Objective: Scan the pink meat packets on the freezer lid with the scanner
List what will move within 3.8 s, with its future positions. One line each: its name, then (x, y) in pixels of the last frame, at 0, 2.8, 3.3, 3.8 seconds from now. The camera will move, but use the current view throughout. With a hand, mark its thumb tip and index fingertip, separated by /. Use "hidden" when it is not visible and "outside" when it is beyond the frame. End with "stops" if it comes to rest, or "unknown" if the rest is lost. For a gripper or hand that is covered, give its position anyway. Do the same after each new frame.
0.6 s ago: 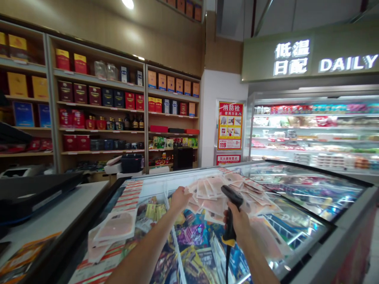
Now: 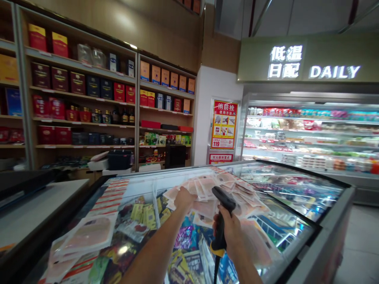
black and yellow barcode scanner: (223, 215) (235, 217) (225, 220) (219, 224)
pink meat packet: (188, 192) (106, 222) stops
left hand: (194, 197)/(186, 193) (145, 201)/(140, 197) (184, 197)/(177, 192) unknown
right hand: (221, 205)/(218, 216) (232, 209)/(231, 216) (223, 212)/(220, 220) (217, 214)/(214, 226)

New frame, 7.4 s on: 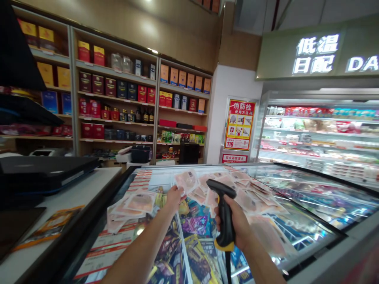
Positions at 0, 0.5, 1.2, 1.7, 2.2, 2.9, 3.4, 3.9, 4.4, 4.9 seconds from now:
black and yellow barcode scanner: (224, 210) (226, 206) (241, 207) (247, 210) (246, 212) (234, 213) (222, 214) (235, 210) (248, 213) (251, 214)
pink meat packet: (187, 181) (174, 187) (147, 199) (136, 194) (138, 194) (138, 194) (138, 194) hidden hidden hidden
pink meat packet: hidden hidden hidden (218, 199) (218, 199) (189, 188) (177, 183) (158, 193) (139, 204) (141, 206)
left hand: (183, 185)/(183, 184) (171, 188)/(171, 188) (161, 201)/(164, 190) (149, 201)/(154, 198) (213, 199)/(206, 194) (183, 181)/(180, 181) (171, 178)/(171, 175) unknown
right hand: (225, 197)/(218, 206) (226, 195)/(222, 199) (239, 198)/(237, 201) (246, 201)/(242, 204) (247, 203)/(242, 208) (233, 201)/(227, 207) (219, 201)/(216, 214) (231, 198)/(228, 203) (245, 201)/(243, 208) (248, 204)/(246, 210)

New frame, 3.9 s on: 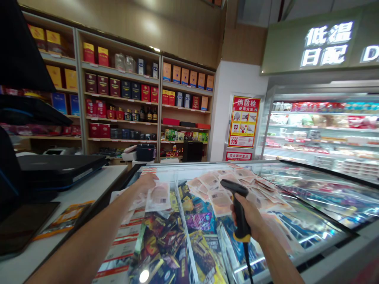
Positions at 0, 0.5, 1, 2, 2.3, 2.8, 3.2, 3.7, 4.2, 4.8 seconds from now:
black and yellow barcode scanner: (239, 207) (253, 209) (255, 211) (229, 211) (225, 210) (236, 209) (239, 210) (249, 211) (252, 208) (249, 210)
pink meat packet: (163, 190) (144, 200) (147, 202) (147, 202) (147, 202) (147, 202) hidden hidden hidden hidden
pink meat packet: hidden hidden (197, 188) (199, 186) (199, 186) (177, 195) (153, 198) (153, 204) (148, 200) (148, 200)
right hand: (235, 195)/(232, 200) (249, 198)/(247, 205) (252, 201)/(250, 207) (226, 198)/(222, 207) (222, 197)/(218, 205) (232, 196)/(231, 205) (234, 198)/(231, 202) (245, 199)/(243, 203) (250, 198)/(246, 203) (249, 200)/(244, 204)

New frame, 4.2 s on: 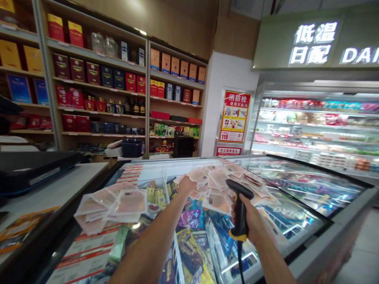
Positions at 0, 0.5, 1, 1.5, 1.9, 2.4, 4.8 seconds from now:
black and yellow barcode scanner: (240, 206) (237, 208) (225, 209) (224, 209) (223, 208) (228, 209) (224, 212)
pink meat packet: (194, 181) (197, 176) (187, 171) (177, 178) (158, 196) (133, 206) (134, 205)
left hand: (193, 181)/(190, 181) (194, 175)/(190, 175) (180, 169)/(178, 168) (168, 172)/(167, 173) (153, 187)/(150, 190) (123, 196)/(127, 194) (177, 164)/(175, 164)
right hand: (238, 195)/(235, 201) (237, 197)/(232, 201) (223, 195)/(219, 209) (221, 195)/(219, 206) (219, 195)/(217, 204) (225, 196)/(223, 203) (220, 196)/(218, 208)

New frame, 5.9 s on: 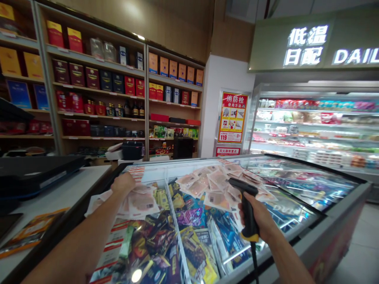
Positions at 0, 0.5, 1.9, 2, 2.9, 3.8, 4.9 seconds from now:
black and yellow barcode scanner: (247, 206) (251, 209) (229, 209) (228, 210) (231, 210) (238, 213) (235, 213)
pink meat packet: hidden (195, 186) (193, 190) (194, 188) (187, 176) (146, 206) (147, 208)
left hand: (136, 180)/(133, 179) (189, 181)/(187, 178) (188, 178)/(186, 176) (190, 183)/(188, 183) (184, 175)/(183, 175) (140, 208)/(144, 197) (194, 195)/(187, 178)
right hand: (244, 194)/(241, 202) (248, 198)/(246, 206) (226, 194)/(224, 204) (225, 195)/(224, 205) (228, 196)/(225, 204) (234, 199)/(232, 207) (233, 198)/(229, 205)

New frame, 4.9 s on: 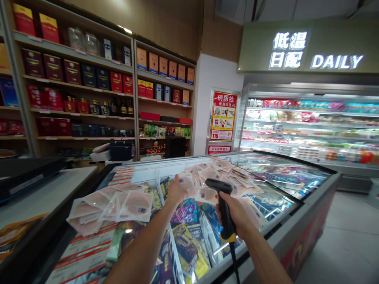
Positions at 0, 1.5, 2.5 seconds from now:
black and yellow barcode scanner: (224, 206) (220, 204) (219, 200)
pink meat packet: (187, 185) (138, 185) (130, 194)
left hand: (185, 192)/(178, 176) (136, 184)/(138, 174) (178, 188)/(169, 184)
right hand: (222, 192)/(219, 199) (218, 191)/(215, 197) (213, 193)/(213, 198)

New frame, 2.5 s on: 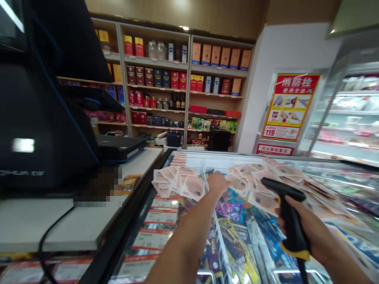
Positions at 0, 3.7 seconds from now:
black and yellow barcode scanner: (288, 211) (316, 226)
pink meat packet: (235, 182) (199, 177)
left hand: (228, 182)/(218, 176) (243, 178)/(244, 175)
right hand: (280, 200)/(278, 206) (315, 207)/(304, 217)

